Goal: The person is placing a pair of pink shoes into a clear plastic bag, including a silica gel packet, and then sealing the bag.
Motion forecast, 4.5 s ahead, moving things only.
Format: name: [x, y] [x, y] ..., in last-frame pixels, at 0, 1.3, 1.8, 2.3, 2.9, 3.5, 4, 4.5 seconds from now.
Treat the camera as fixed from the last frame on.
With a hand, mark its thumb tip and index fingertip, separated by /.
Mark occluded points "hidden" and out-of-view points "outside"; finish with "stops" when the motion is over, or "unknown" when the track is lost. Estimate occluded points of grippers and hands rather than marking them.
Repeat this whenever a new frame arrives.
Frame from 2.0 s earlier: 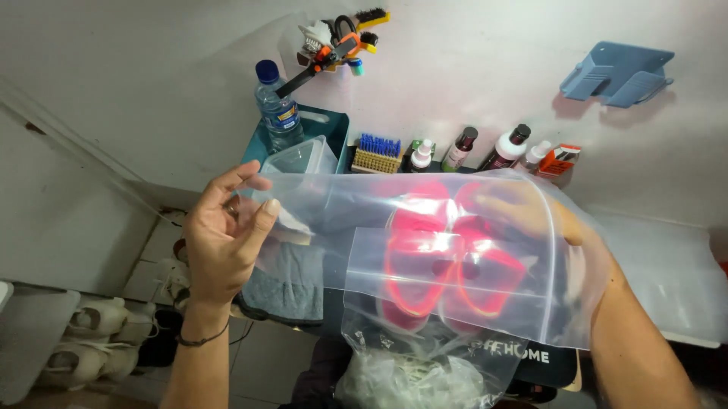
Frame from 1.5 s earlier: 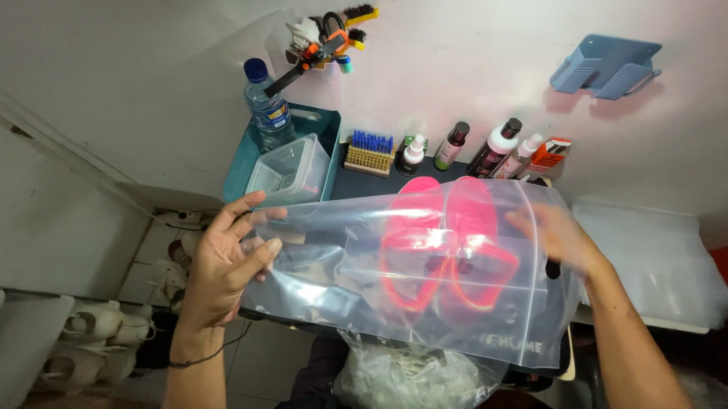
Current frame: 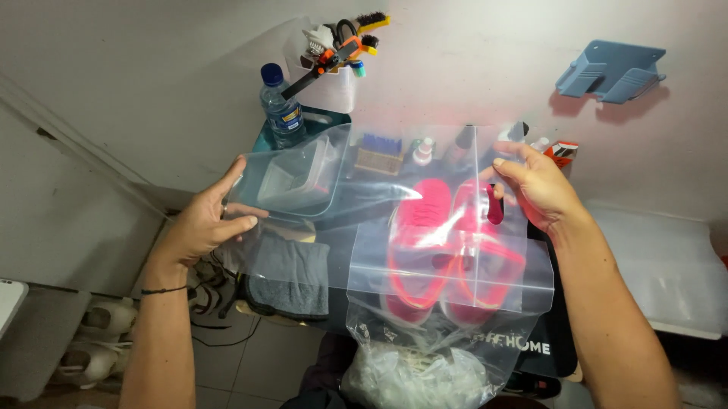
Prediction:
large clear zip bag: [381, 210] [359, 200] stops
bag of silica gel packets: [419, 369] [425, 391] [425, 406] outside outside [463, 376] [461, 372] [432, 404]
left hand: [253, 222]/[243, 155] [371, 313]/[374, 308] [379, 399]/[372, 401] [372, 402]/[375, 399] [383, 339]/[385, 338] [376, 270]/[377, 287] [370, 283]/[374, 307] [354, 331]/[351, 353]
right hand: [499, 164]/[498, 147] [529, 328]/[529, 321] [529, 400]/[522, 394] outside [660, 343]/[629, 358] [631, 288]/[596, 289] [618, 320]/[587, 326] [552, 349]/[534, 362]

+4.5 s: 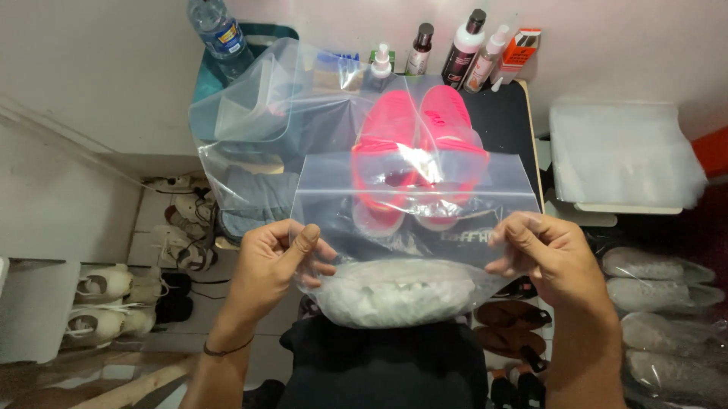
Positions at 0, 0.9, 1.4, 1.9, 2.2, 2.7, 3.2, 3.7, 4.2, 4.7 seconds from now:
bag of silica gel packets: [400, 284] [399, 288] [399, 303] [399, 309] [399, 307] [398, 309] [398, 309] [398, 308] [453, 290] [597, 180]
left hand: [318, 229]/[320, 252] [334, 274]/[335, 288] [323, 286]/[308, 259] [314, 296]/[333, 292] [307, 307]/[331, 293] [327, 334]/[332, 307] [354, 359]/[352, 290] [369, 349]/[356, 300] [413, 343]/[400, 290] [535, 205]/[527, 173]
right hand: [511, 224]/[497, 241] [487, 258]/[477, 268] [499, 273]/[523, 265] [499, 289]/[475, 286] [487, 300]/[468, 296] [474, 315]/[464, 306] [441, 348]/[444, 298] [434, 349]/[443, 295] [503, 340]/[519, 267] outside/[688, 225]

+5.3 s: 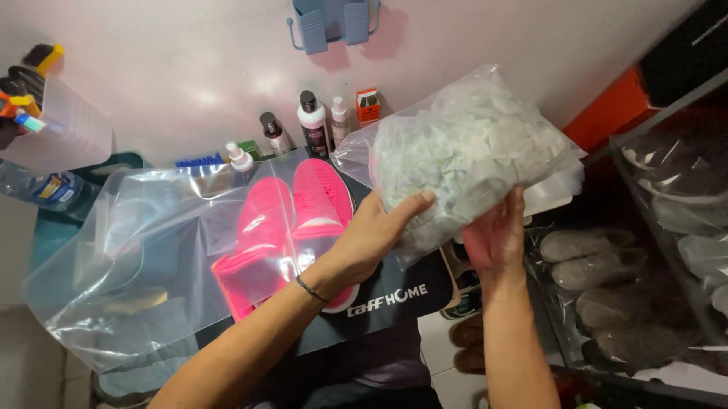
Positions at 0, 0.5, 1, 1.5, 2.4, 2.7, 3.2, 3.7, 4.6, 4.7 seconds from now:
large clear zip bag: [182, 261] [182, 261] [182, 261] [182, 261] [182, 261] [182, 261] [182, 261] [182, 261] [241, 259] [257, 261]
bag of silica gel packets: [466, 157] [486, 149] [514, 121] [510, 133] [510, 141] [512, 141] [505, 144] stops
left hand: [439, 190]/[426, 181] [484, 167]/[442, 158] [482, 182]/[444, 145] [446, 232]/[428, 186] [446, 235]/[436, 205] [448, 234]/[437, 204] [449, 234]/[439, 205] [449, 272]/[452, 244] [78, 330]/[74, 330] [81, 323]/[93, 323]
right hand: [522, 180]/[492, 152] [520, 153]/[504, 147] [543, 120]/[531, 120] [525, 120]/[542, 133] [520, 131]/[549, 154] [514, 136]/[573, 138] [476, 144]/[513, 123] [441, 146]/[440, 153] [342, 216]/[344, 192] [347, 221]/[350, 197]

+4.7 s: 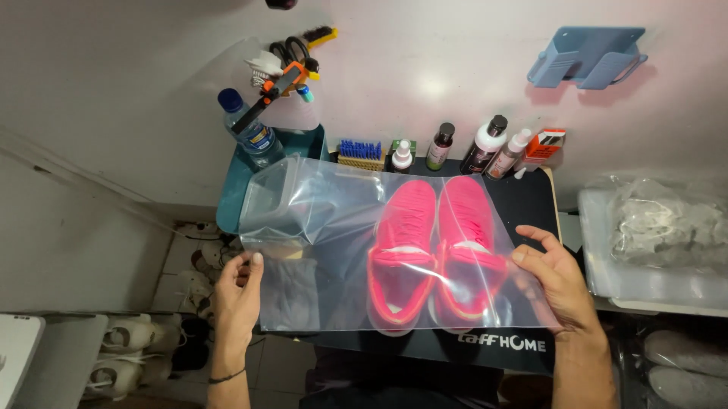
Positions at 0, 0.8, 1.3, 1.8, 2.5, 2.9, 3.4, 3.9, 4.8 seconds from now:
large clear zip bag: [381, 250] [354, 253] [363, 256] [363, 264] [354, 240] [335, 243] [338, 248] stops
left hand: [258, 257]/[256, 257] [214, 225]/[208, 231] [469, 253]/[460, 241] [494, 238]/[469, 250] [457, 224]/[449, 247] [447, 211]/[411, 212] [426, 219]/[413, 227] [434, 205]/[416, 221] [421, 209]/[406, 221]
right hand: [514, 256]/[517, 232] [498, 293]/[501, 256] [502, 287]/[520, 240] [487, 282]/[517, 230] [458, 210]/[464, 234] [437, 219]/[453, 240] [431, 219]/[427, 208] [422, 210]/[425, 212] [448, 208]/[448, 211]

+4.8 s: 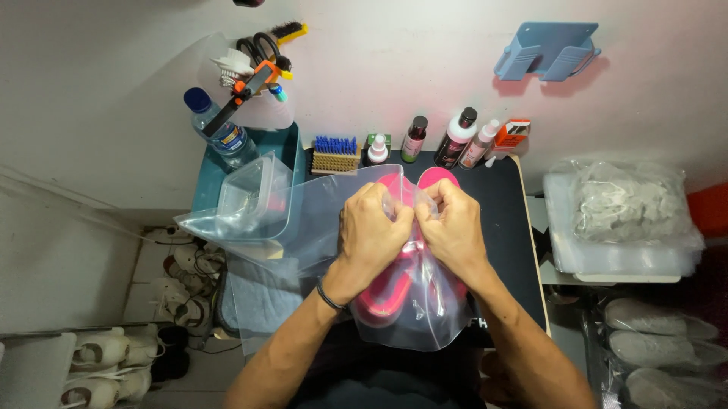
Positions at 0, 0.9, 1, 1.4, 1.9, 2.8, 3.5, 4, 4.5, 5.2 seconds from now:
large clear zip bag: [321, 248] [335, 253] [334, 252] [336, 256] [339, 258] [338, 253] [328, 253] [330, 248] [338, 249] [340, 249]
left hand: [398, 205]/[384, 217] [398, 164]/[399, 174] [397, 164]/[397, 176] [396, 164]/[400, 174] [402, 170]/[409, 177] [391, 155]/[396, 164] [385, 148]/[388, 159] [377, 134]/[380, 146] [373, 132]/[373, 147] [380, 138]/[386, 150]
right hand: [423, 202]/[423, 205] [417, 200]/[461, 164] [419, 196]/[465, 182] [420, 196]/[426, 182] [412, 214]/[411, 187] [423, 230]/[406, 222] [454, 263]/[417, 257] [478, 283]/[423, 284] [514, 300]/[442, 311] [478, 278]/[436, 261]

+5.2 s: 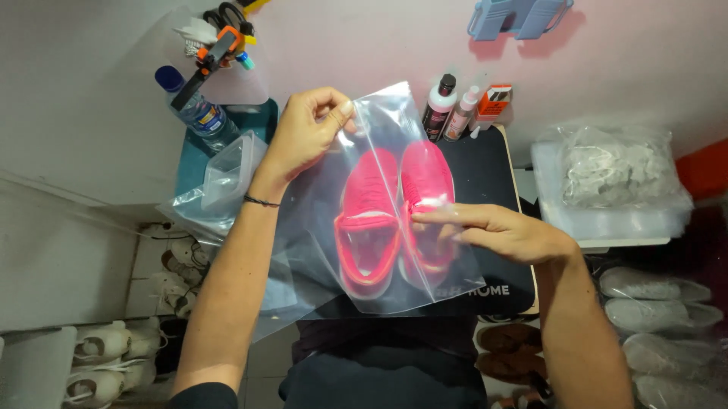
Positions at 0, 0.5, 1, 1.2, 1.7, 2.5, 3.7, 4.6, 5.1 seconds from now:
large clear zip bag: [318, 216] [316, 211] [312, 211] [306, 208] [304, 203] [310, 207] [314, 209] [351, 209] [361, 216]
pink sneaker: [430, 211] [430, 211] [430, 211] [430, 211] [430, 211] [453, 205] [489, 196] [420, 187] [424, 189]
left hand: [353, 102]/[360, 115] [406, 157]/[365, 157] [376, 189]/[367, 193] [372, 176]/[361, 185] [368, 179]/[360, 184] [395, 181]/[389, 188] [403, 167]/[395, 167] [472, 195]/[460, 202] [462, 160]/[442, 131]
right hand: [456, 237]/[413, 222] [385, 231]/[393, 158] [424, 199]/[415, 167] [446, 196]/[434, 181] [416, 263]/[443, 250] [449, 254]/[509, 223] [521, 247]/[571, 185] [461, 239]/[493, 173] [481, 194]/[476, 159]

